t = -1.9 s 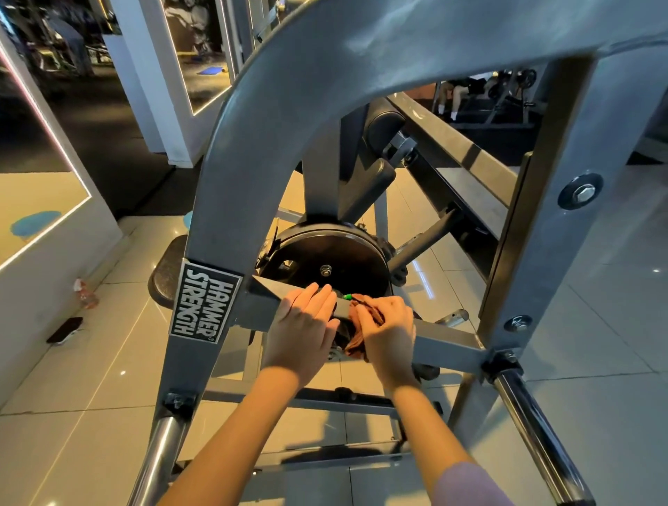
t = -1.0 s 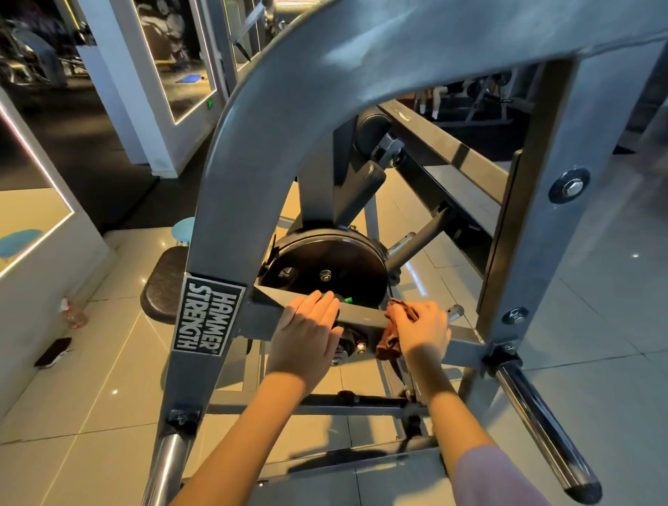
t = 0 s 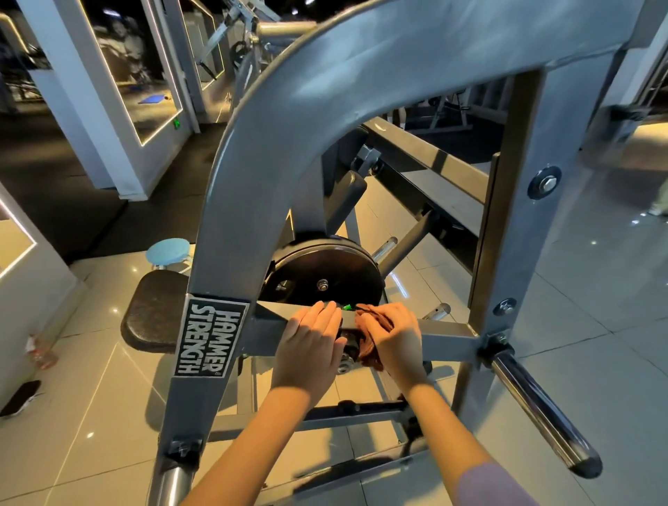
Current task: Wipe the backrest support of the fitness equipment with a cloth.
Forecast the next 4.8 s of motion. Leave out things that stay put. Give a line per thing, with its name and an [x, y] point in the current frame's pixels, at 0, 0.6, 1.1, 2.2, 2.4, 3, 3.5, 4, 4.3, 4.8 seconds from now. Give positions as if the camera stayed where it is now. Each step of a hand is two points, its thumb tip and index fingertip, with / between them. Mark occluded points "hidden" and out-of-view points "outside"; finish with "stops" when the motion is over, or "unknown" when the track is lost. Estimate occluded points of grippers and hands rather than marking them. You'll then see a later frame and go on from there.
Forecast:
reddish-brown cloth: [367, 335] [394, 342] [426, 345] [512, 376] [525, 397] [539, 425] [541, 430] [535, 424] [514, 387] [521, 393]
left hand: [341, 335]/[331, 322] [357, 351]/[355, 327] [399, 352]/[390, 333] [497, 368]/[506, 340] [509, 362]/[516, 333] [487, 374]/[495, 348] [485, 378]/[495, 346] [499, 371]/[506, 339] [488, 373]/[494, 343] [504, 370]/[508, 339]
right hand: [363, 317]/[363, 317] [398, 328]/[391, 320] [435, 335]/[431, 322] [512, 373]/[523, 358] [526, 393]/[531, 372] [534, 449]/[544, 414] [532, 448]/[546, 421] [529, 458]/[538, 422] [516, 385]/[520, 368] [525, 388]/[531, 373]

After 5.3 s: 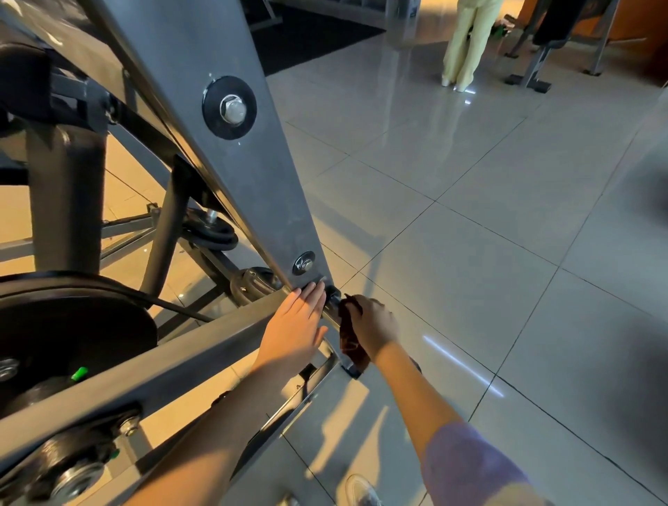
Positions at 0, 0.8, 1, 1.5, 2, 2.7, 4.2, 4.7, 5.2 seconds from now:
reddish-brown cloth: [351, 334] [370, 351] [351, 338] [368, 353] [364, 342] [385, 374] outside outside outside
left hand: [331, 320]/[326, 284] [329, 322]/[324, 284] [323, 325]/[315, 295] [330, 319]/[325, 282] [332, 318]/[324, 281] [334, 318]/[322, 282] outside outside outside
right hand: [351, 298]/[350, 296] [367, 371]/[369, 344] [352, 326]/[352, 307] [364, 368]/[362, 332] [359, 328]/[361, 305] [383, 382]/[382, 341] outside outside outside

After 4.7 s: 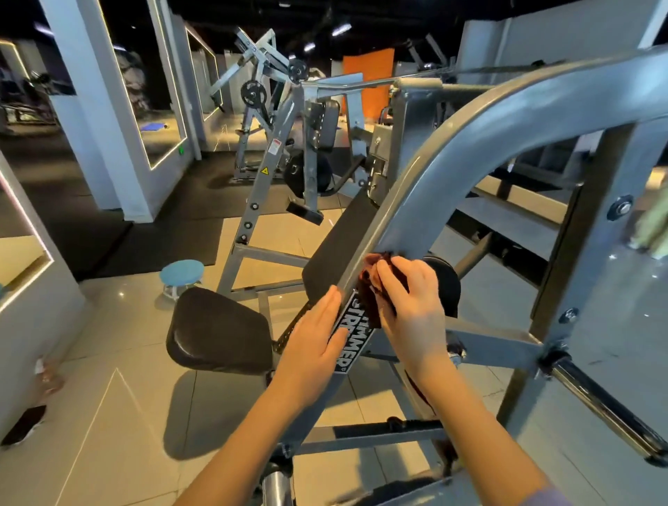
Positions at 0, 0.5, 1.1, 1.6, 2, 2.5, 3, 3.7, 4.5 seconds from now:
reddish-brown cloth: [374, 282] [362, 279] [352, 279] [351, 281] [370, 267] [372, 242] [352, 280] [340, 318] [316, 359]
left hand: [345, 323]/[338, 286] [338, 296]/[357, 265] [326, 295]/[344, 270] [324, 278]/[344, 262] [323, 279]/[350, 267] [345, 246]/[368, 236] [369, 254]/[400, 266] [347, 241]/[368, 241] [345, 242]/[339, 233]
right hand: [380, 285]/[386, 263] [358, 275]/[385, 259] [351, 277]/[370, 256] [346, 288]/[365, 274] [365, 277]/[380, 260] [365, 253]/[388, 236] [349, 287]/[366, 270] [337, 328]/[350, 310] [317, 366]/[325, 353]

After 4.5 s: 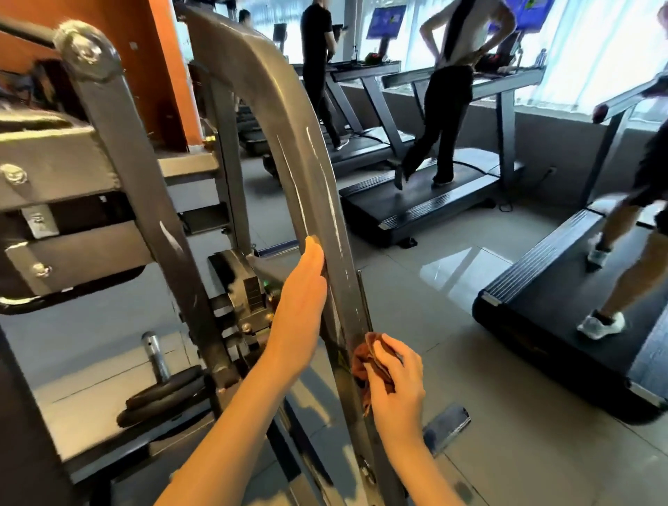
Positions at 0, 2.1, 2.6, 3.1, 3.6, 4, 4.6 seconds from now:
reddish-brown cloth: [368, 365] [354, 303] [338, 240] [329, 190] [333, 200] [333, 202] [323, 228]
right hand: [368, 370]/[373, 343] [355, 309]/[356, 288] [342, 239]/[341, 226] [332, 196]/[333, 176] [335, 206]/[336, 186] [338, 203]/[340, 182] [324, 228]/[333, 202]

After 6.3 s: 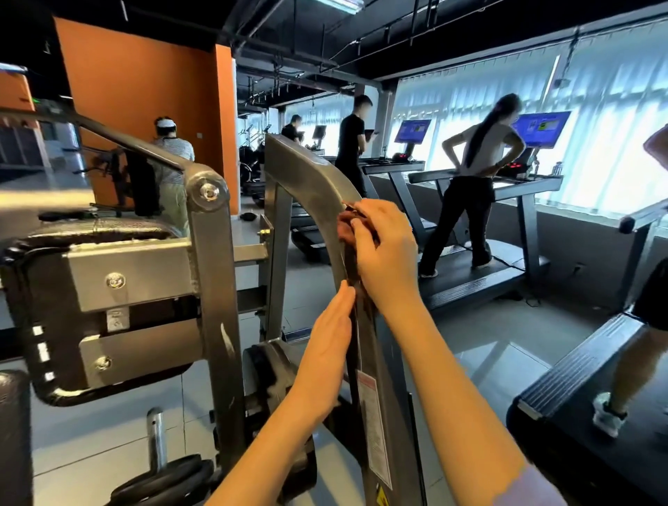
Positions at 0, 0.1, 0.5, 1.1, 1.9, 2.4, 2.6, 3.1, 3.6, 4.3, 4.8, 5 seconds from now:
reddish-brown cloth: hidden [365, 267] [375, 288] [363, 270] [391, 373] [388, 351] [389, 351] [377, 358] [289, 379] [218, 328] [221, 320] [221, 387]
left hand: [356, 297]/[366, 278] [357, 294]/[367, 273] [349, 308]/[368, 290] [345, 306]/[355, 281] [351, 328]/[359, 304] [362, 329]/[355, 302] [364, 330]/[352, 304] [364, 356]/[362, 326] [241, 368]/[243, 329] [187, 366]/[186, 324] stops

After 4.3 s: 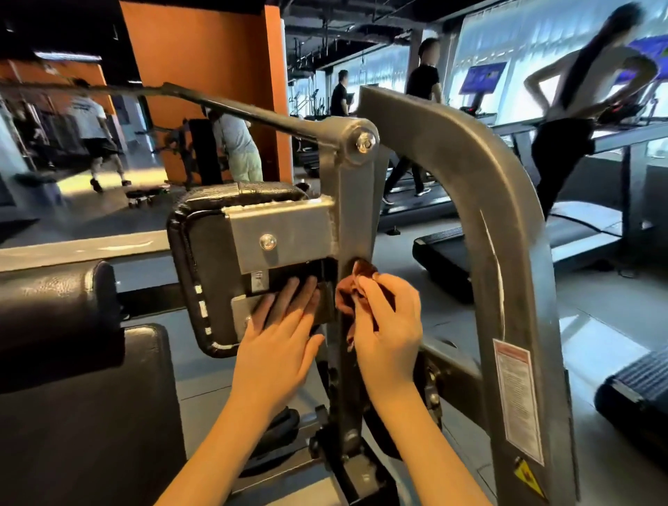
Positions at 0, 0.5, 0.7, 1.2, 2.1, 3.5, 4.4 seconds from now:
reddish-brown cloth: [353, 292] [354, 284] [350, 348] [351, 351] [343, 379] [351, 408] [443, 394]
left hand: [317, 328]/[311, 288] [318, 325]/[312, 287] [318, 325]/[311, 285] [318, 326]/[310, 284] [319, 327]/[311, 285] [320, 328]/[312, 284] [440, 374]/[451, 348]
right hand: [367, 288]/[363, 277] [367, 282]/[366, 269] [361, 344]/[360, 330] [361, 342]/[358, 331] [346, 379]/[347, 367] [353, 404]/[354, 391] [464, 367]/[450, 344]

